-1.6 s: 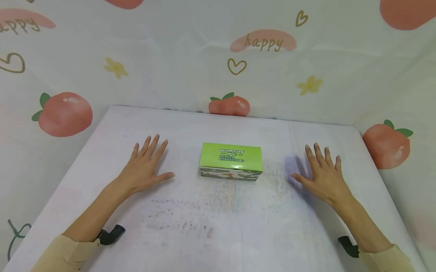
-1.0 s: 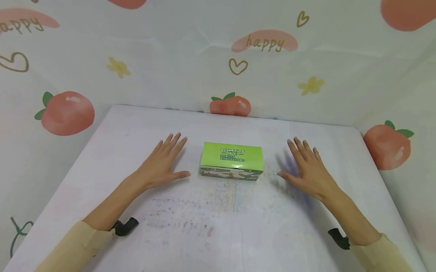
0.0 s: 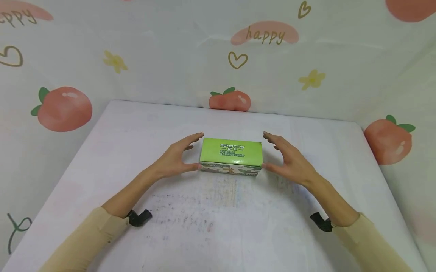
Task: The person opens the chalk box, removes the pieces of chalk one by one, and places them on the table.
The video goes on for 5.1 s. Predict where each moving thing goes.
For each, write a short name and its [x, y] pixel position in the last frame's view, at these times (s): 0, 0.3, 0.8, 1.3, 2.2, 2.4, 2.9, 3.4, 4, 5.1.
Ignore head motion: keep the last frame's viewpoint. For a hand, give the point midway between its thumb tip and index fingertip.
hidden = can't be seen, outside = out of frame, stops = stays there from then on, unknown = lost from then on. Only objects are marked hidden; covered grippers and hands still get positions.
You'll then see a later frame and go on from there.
right hand: [261, 150] [253, 151] [247, 154] [245, 155] [245, 152] [246, 152] [247, 149] [250, 143] [257, 144] [267, 150]

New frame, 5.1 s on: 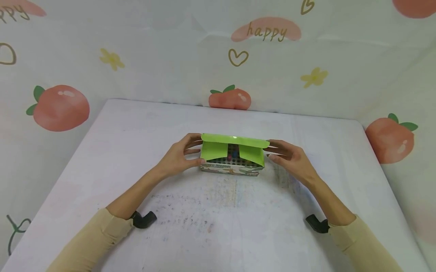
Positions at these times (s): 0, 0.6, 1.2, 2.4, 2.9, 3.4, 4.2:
left hand: [202, 150] [204, 147] [205, 146] [206, 148] [209, 149] [204, 142] [197, 139]
right hand: [268, 149] [262, 146] [255, 146] [253, 147] [252, 148] [256, 146] [268, 145]

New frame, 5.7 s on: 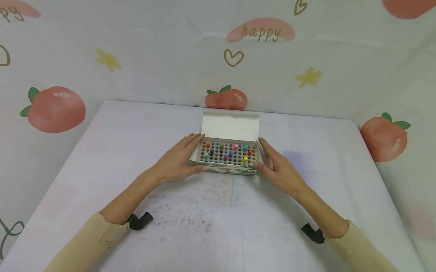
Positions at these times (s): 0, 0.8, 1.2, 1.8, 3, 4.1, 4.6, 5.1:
red chalk stick: [250, 152] [250, 152] [250, 152] [251, 151] [250, 149] [249, 147] [243, 156] [232, 171]
right hand: [256, 150] [250, 154] [248, 154] [248, 153] [249, 146] [248, 137] [242, 145] [230, 161]

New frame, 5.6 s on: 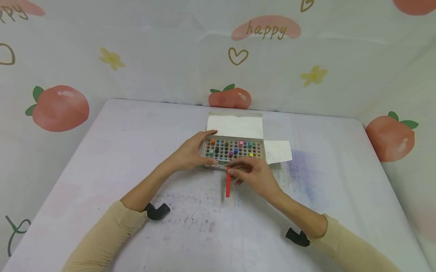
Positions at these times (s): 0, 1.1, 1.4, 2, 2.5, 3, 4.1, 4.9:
red chalk stick: [228, 182] [218, 191] [218, 193] [214, 194] stops
right hand: [226, 171] [217, 181] [217, 182] [216, 184] [222, 181] [231, 170] [250, 155] [248, 159]

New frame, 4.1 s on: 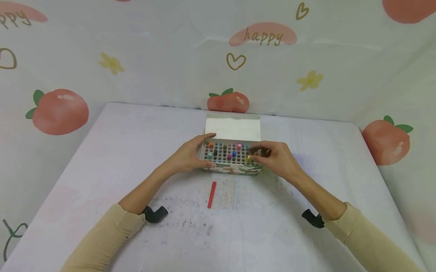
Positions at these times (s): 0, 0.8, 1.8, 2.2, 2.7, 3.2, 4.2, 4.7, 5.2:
yellow chalk stick: [249, 158] [248, 160] [248, 156] [248, 155] [249, 154] [248, 160] [231, 189] [223, 197] [220, 198]
right hand: [248, 157] [246, 161] [246, 156] [247, 153] [249, 148] [249, 152] [229, 180] [221, 187] [217, 190]

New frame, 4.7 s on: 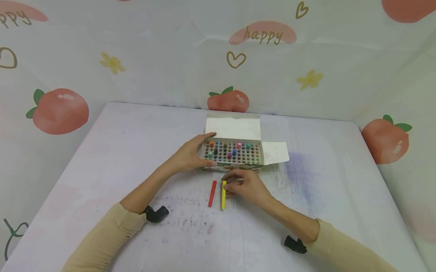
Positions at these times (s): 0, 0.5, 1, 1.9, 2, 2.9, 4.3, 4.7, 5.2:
right hand: [222, 185] [218, 188] [218, 187] [225, 177] [227, 175] [241, 157] [248, 146] stops

